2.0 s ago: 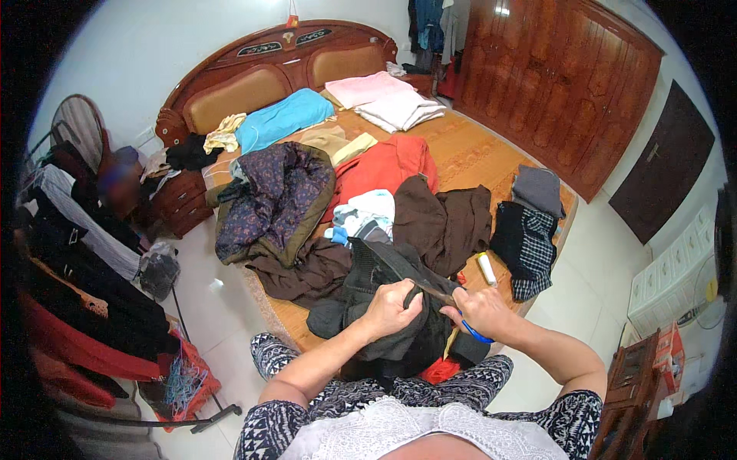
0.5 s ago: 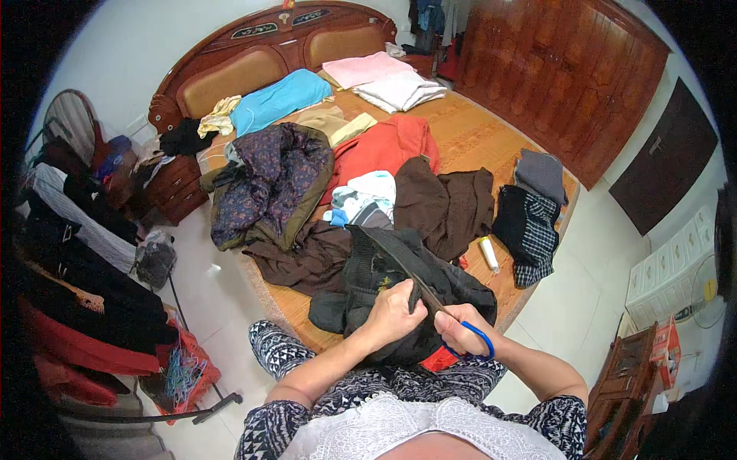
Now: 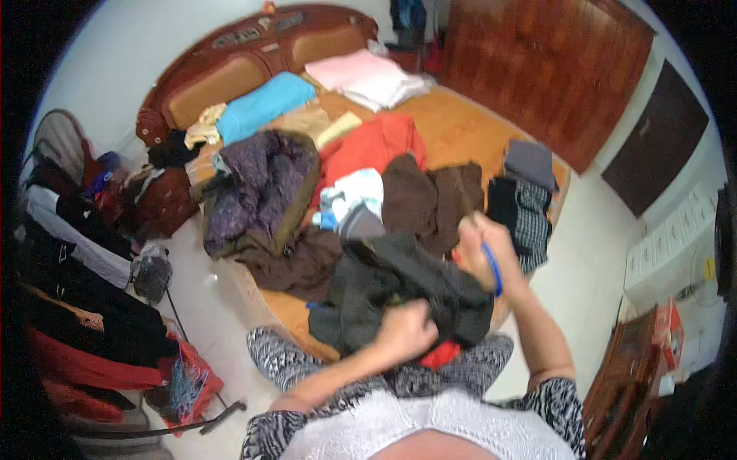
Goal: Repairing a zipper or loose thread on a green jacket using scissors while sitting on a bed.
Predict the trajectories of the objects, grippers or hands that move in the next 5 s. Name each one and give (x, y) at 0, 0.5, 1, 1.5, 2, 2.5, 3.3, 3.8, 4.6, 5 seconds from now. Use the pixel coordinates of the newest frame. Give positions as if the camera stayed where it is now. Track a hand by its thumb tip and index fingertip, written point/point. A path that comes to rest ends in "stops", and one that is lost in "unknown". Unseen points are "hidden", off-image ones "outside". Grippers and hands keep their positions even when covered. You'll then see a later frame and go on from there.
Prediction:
blue-handled scissors: (489, 260) (501, 285) (495, 293) (511, 303) (505, 299) (496, 293) stops
dark green jacket: (391, 293) (414, 296) (396, 297) (407, 301) (387, 298) (383, 299) (388, 293) (389, 293) (394, 295) (395, 293)
small metal zipper slider: hidden hidden hidden hidden hidden hidden (385, 293) (374, 307) (381, 307) (395, 318)
left hand: (437, 328)/(433, 318) (377, 299)/(383, 253) (344, 289)/(376, 251) (349, 293)/(348, 294) (371, 266)/(374, 267) (407, 244)/(391, 244) (389, 306)/(384, 284) (374, 311)/(370, 305) (379, 310)/(374, 307) (392, 320)/(390, 319)
right hand: (462, 232)/(469, 242) (506, 282)/(512, 281) (495, 299)/(500, 301) (517, 301)/(521, 298) (479, 266)/(480, 264) (377, 309)/(364, 289) (401, 302)/(393, 284) (389, 314)/(386, 298) (401, 330)/(392, 318) (404, 320)/(399, 308)

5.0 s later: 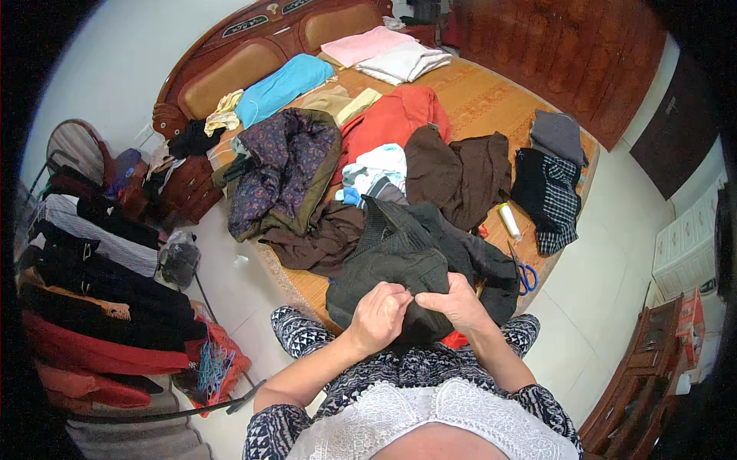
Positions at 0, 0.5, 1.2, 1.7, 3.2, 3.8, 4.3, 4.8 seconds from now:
dark green jacket: (412, 270) (408, 273) (414, 277) (413, 279) (402, 263) (414, 272) (418, 280) (416, 288)
small metal zipper slider: (412, 297) (386, 282) (349, 261) (370, 254) hidden hidden hidden (433, 253)
left hand: (409, 299)/(406, 298) (373, 279)/(369, 280) (343, 258)/(345, 264) (364, 252)/(367, 252) (324, 244)/(328, 232) (373, 277)/(378, 263) (410, 251)/(403, 257) (416, 249)/(416, 255)
right hand: (422, 298)/(417, 286) (407, 321)/(403, 306) (442, 262)/(426, 258) (437, 244)/(430, 238) (410, 318)/(424, 307) (423, 283)/(416, 278) (459, 254)/(436, 255) (471, 232)/(431, 224)

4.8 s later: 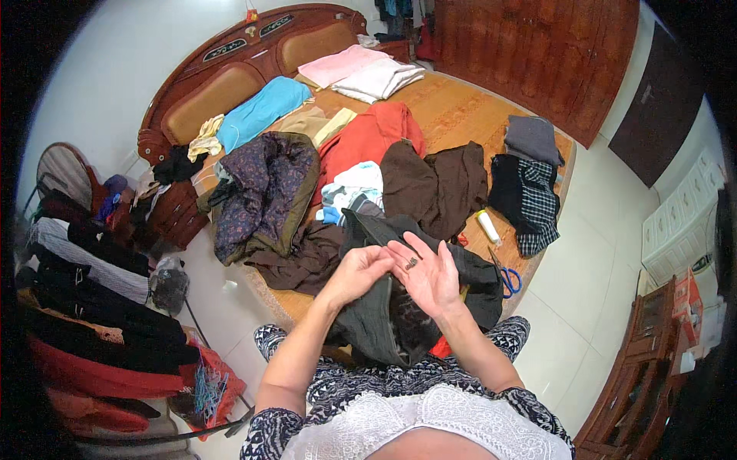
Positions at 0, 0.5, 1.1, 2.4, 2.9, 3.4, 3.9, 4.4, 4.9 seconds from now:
small metal zipper slider: (411, 263) (401, 261) (402, 269) (395, 261) (393, 258) (394, 259) (394, 262) (393, 259) (409, 258)
left hand: (395, 261)/(395, 267) (398, 265)/(397, 267) (393, 270)/(393, 269) (384, 251)/(383, 257) (398, 267)/(397, 267) (396, 271)/(394, 267) (394, 271)/(393, 268) (394, 266)/(393, 268) (385, 291)/(394, 290)
right hand: (446, 240)/(408, 235) (431, 246)/(400, 243) (415, 258)/(412, 266) (405, 252)/(406, 260) (398, 254)/(403, 263) (398, 248)/(402, 258) (398, 254)/(401, 260) (398, 256)/(398, 260) (420, 250)/(417, 253)

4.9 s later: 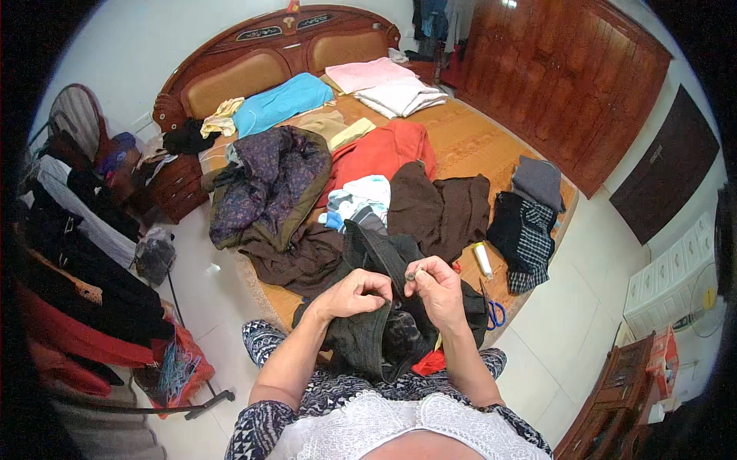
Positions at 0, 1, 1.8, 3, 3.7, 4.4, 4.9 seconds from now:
small metal zipper slider: (411, 276) (406, 294) (402, 297) (415, 289) (420, 301) stops
left hand: (382, 304)/(390, 304) (389, 297)/(386, 300) (392, 303)/(381, 305) (400, 301)/(394, 305) (405, 312)/(398, 314) stops
right hand: (422, 271)/(419, 273) (416, 292)/(416, 292) (411, 296)/(412, 298) (420, 285)/(418, 289) (427, 299)/(426, 298) stops

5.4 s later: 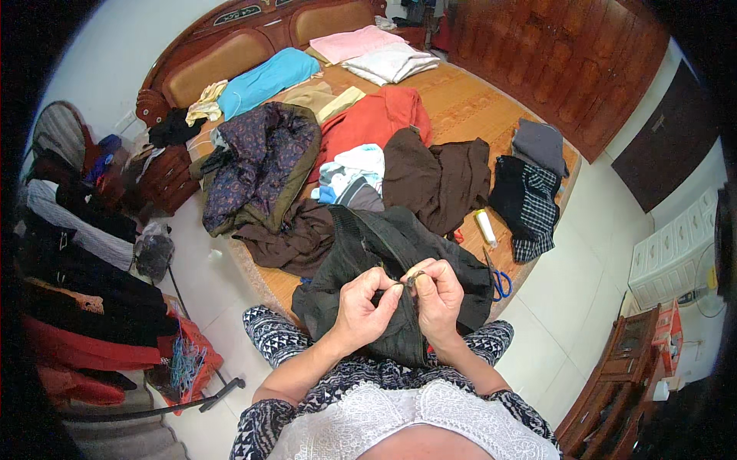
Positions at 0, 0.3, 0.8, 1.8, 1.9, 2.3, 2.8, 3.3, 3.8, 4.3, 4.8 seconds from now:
left hand: (401, 289)/(393, 294) (399, 287)/(393, 292) (403, 289)/(397, 293) (417, 283)/(418, 268) (416, 282)/(417, 269) (412, 280)/(413, 272) (408, 280)/(406, 277) (401, 298)/(400, 292) stops
right hand: (422, 274)/(421, 279) (419, 277)/(423, 280) (423, 276)/(425, 278) (428, 267)/(424, 265) (425, 269)/(423, 266) (419, 272)/(420, 269) (416, 270)/(408, 265) (421, 275)/(416, 274) (421, 284)/(416, 284) (417, 284)/(414, 285) (415, 277)/(412, 274)

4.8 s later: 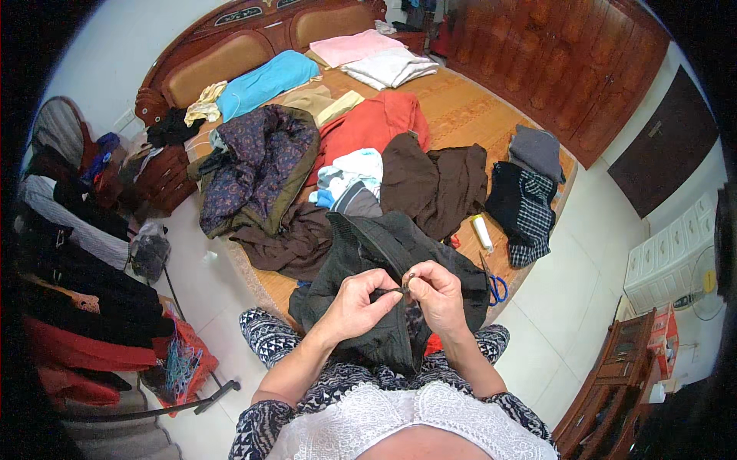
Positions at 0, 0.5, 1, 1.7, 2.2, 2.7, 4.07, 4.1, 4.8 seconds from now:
small metal zipper slider: (407, 285) (405, 289) (405, 280) hidden hidden hidden hidden hidden (389, 275)
left hand: (399, 298)/(396, 294) (398, 296)/(394, 294) (400, 287)/(396, 287) (286, 250)/(279, 250) (289, 234)/(277, 221) (285, 208)/(282, 210) (329, 223)/(319, 215) stops
right hand: (413, 282)/(410, 279) (414, 283)/(413, 282) (414, 276)/(411, 277) (376, 312)/(375, 314) (381, 316)/(381, 317) (384, 316)/(383, 317) (381, 311)/(381, 314) (380, 311)/(381, 314) (397, 268)/(394, 270)

